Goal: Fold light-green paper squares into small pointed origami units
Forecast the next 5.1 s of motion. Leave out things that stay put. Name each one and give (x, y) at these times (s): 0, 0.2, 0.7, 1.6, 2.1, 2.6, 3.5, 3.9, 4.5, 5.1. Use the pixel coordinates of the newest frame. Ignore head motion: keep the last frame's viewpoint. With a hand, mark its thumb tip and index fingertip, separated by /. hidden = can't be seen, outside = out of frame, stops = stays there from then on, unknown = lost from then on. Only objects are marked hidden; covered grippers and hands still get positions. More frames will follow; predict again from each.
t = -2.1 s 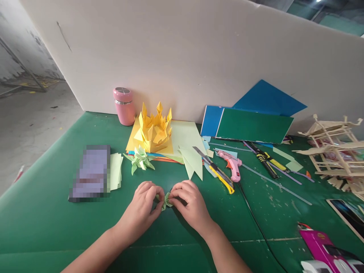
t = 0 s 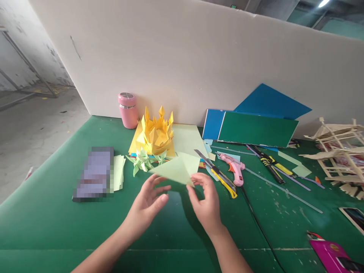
light-green paper square: (173, 171) (158, 183) (158, 181) (157, 199) (160, 196) (166, 203) (171, 204) (170, 201) stops
left hand: (164, 192)/(164, 177) (146, 175)/(164, 175) (150, 175)/(164, 173) (160, 192)/(164, 187) (163, 198)/(160, 183) (169, 207)/(172, 194) (171, 203)/(173, 205) (170, 199)/(170, 204) stops
right hand: (191, 185)/(192, 176) (180, 195)/(175, 184) (181, 194)/(175, 183) (183, 201)/(162, 205) (173, 204)/(165, 206) (174, 200)/(179, 202) (177, 195)/(179, 183) (175, 197)/(173, 191) (172, 195)/(171, 199) (173, 195)/(172, 199)

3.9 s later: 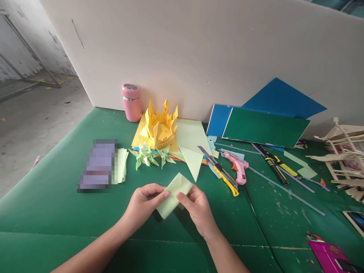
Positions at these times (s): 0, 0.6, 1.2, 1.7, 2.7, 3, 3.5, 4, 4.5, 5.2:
light-green paper square: (173, 196) (174, 196) (174, 196) (172, 199) (165, 193) stops
left hand: (172, 193)/(171, 198) (170, 193)/(171, 199) (169, 192)/(170, 200) (168, 194)/(169, 198) (162, 190)/(168, 184) (161, 191)/(167, 181) (161, 189)/(169, 189) stops
right hand: (177, 192)/(175, 185) (174, 189)/(173, 194) (175, 189)/(173, 194) (177, 188)/(175, 197) (173, 190)/(169, 183) (168, 194)/(164, 184) (168, 194)/(163, 184) (173, 190)/(167, 185) (176, 201)/(166, 204) (181, 182)/(175, 175)

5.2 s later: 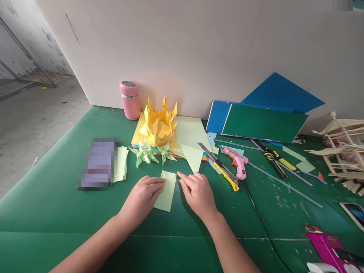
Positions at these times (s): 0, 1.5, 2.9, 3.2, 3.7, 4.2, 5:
light-green paper square: (167, 191) (168, 186) (169, 181) stops
left hand: (162, 186)/(167, 186) (163, 182)/(165, 181) (163, 185)/(163, 191) (162, 183)/(161, 189) (161, 181)/(161, 187) (161, 181)/(162, 187) (152, 203)/(170, 190)
right hand: (182, 179)/(176, 172) (182, 184)/(177, 188) (180, 185)/(176, 187) (180, 183)/(178, 189) (179, 182)/(175, 188) stops

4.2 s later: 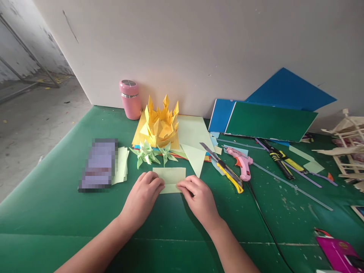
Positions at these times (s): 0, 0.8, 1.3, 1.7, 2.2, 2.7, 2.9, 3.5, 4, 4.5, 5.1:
light-green paper square: (169, 180) (169, 180) (169, 181) (169, 182) (169, 182) (168, 183) (168, 183) (169, 189) (172, 192) (172, 194) (172, 197)
left hand: (163, 182)/(163, 188) (153, 205)/(172, 191) (156, 206)/(171, 189) (158, 203)/(172, 192) (159, 203)/(173, 191) (146, 205)/(161, 197) (140, 204)/(154, 199) (156, 190)/(157, 183) (154, 195)/(169, 199) (159, 206)/(177, 207) (165, 205)/(175, 202)
right hand: (180, 184)/(176, 188) (181, 183)/(176, 188) (179, 189)/(175, 192) (175, 195)/(173, 198) (184, 188)/(184, 198) (178, 192)/(177, 204) (178, 193)/(177, 204) (186, 183)/(188, 178) (183, 185)/(177, 179) (182, 184)/(173, 185) (182, 192)/(174, 197)

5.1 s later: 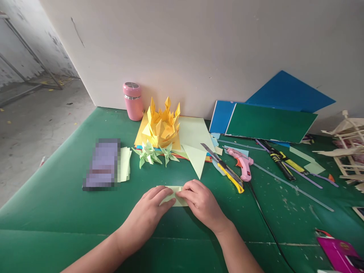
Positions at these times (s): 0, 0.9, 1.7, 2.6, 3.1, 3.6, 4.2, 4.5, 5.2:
light-green paper square: (174, 196) (174, 196) (173, 196) (169, 195) (174, 196) (173, 195) (167, 200) (161, 208) (163, 203)
left hand: (167, 204)/(177, 201) (169, 204)/(180, 204) (166, 208)/(178, 205) (179, 219)/(178, 199) (173, 213)/(177, 201) (162, 198)/(174, 199) (161, 187)/(162, 186) (162, 187)/(164, 187) (168, 196)/(172, 185)
right hand: (183, 191)/(175, 197) (183, 193)/(175, 198) (189, 190)/(176, 190) (168, 194)/(156, 188) (202, 185)/(190, 189) (180, 193)/(169, 180) (177, 197)/(166, 200) (171, 208)/(156, 210) (168, 206)/(159, 209)

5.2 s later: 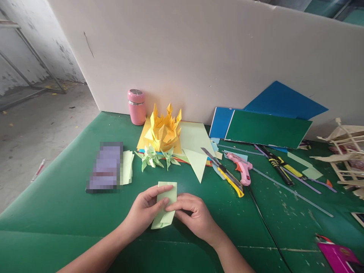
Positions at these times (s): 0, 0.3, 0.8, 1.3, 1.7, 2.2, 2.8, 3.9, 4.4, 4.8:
light-green paper square: (166, 206) (166, 201) (170, 197) (170, 200) (170, 201) (168, 209) (168, 205) (167, 206) (167, 205) (165, 204)
left hand: (171, 198)/(174, 188) (171, 198)/(173, 186) (173, 202)/(177, 194) (170, 201)/(174, 192) (173, 201)/(173, 189) (172, 198)/(171, 200) (172, 196)/(169, 194) (172, 195)/(167, 199) (169, 193)/(164, 198) (165, 189)/(161, 196)
right hand: (171, 209)/(162, 212) (171, 205)/(168, 208) (174, 199)/(178, 206) (175, 198)/(178, 197) (174, 197)/(181, 203) (171, 201)/(177, 208) (174, 199)/(179, 208) (173, 199)/(176, 207) (174, 199)/(177, 208) (168, 203)/(174, 212)

